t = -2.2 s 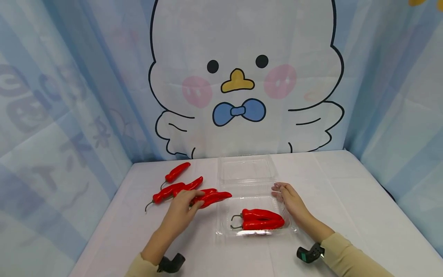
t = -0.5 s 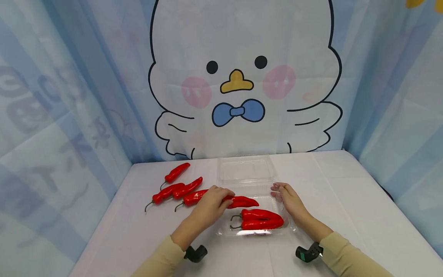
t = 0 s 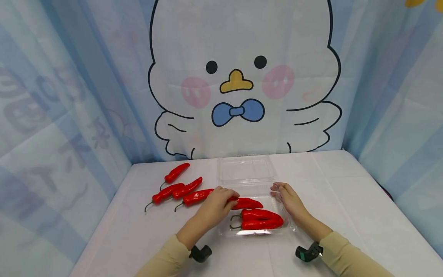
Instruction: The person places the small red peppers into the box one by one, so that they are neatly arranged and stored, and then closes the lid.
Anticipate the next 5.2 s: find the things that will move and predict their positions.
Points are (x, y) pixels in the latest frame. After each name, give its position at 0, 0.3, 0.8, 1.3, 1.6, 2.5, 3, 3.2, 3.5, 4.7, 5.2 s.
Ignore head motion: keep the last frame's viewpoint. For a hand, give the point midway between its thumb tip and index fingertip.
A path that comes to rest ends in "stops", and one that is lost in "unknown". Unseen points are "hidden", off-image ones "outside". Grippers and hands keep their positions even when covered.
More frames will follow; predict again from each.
red chili pepper: (244, 203) (247, 203) (251, 203) (254, 204) (257, 204) stops
left hand: (240, 200) (242, 199) (245, 200) (249, 200) (251, 200) (254, 204) (254, 205) (253, 205) (251, 204) (231, 198) (222, 196)

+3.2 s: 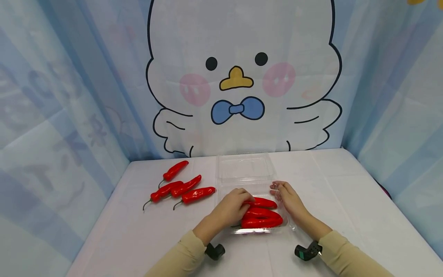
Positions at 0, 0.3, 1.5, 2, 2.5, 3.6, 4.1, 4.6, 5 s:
left hand: (253, 203) (251, 203) (231, 196) (221, 194) (211, 195) (199, 195) (197, 196) (194, 196) (192, 195)

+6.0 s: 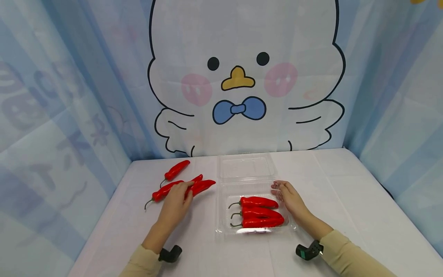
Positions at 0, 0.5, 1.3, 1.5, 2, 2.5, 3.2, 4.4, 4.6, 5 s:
red chili pepper: (198, 188) (202, 184) (215, 187) (219, 187) (223, 189) (229, 189) (237, 190) (247, 192) (253, 192) (255, 192)
left hand: (196, 189) (199, 186) (213, 187) (216, 187) (221, 189) (226, 189) (235, 188) (244, 191) stops

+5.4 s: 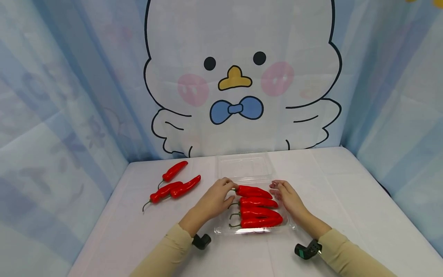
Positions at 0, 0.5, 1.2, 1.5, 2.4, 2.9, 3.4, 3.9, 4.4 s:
left hand: (238, 193) (229, 189) (215, 187) (208, 187) (191, 185) (185, 184) (185, 186) (186, 188) (187, 190)

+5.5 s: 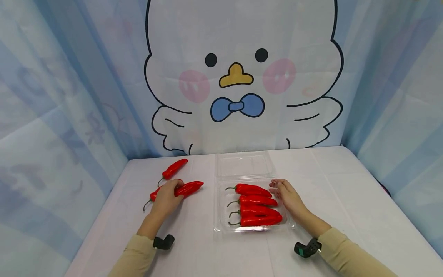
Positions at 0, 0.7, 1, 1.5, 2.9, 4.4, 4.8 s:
red chili pepper: (186, 189) (190, 192) (191, 191) (195, 191) (226, 199) (263, 218) (267, 218)
left hand: (186, 190) (190, 192) (191, 192) (195, 193) (224, 201) (259, 217) (263, 220)

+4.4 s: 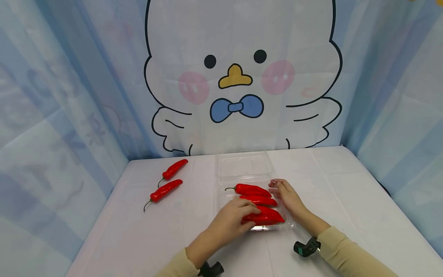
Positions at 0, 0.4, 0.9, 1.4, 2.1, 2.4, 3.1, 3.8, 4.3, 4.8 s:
left hand: (258, 217) (263, 219) (261, 217) (258, 215) (237, 206) (225, 203) (195, 204) (175, 196) (167, 193) (163, 192)

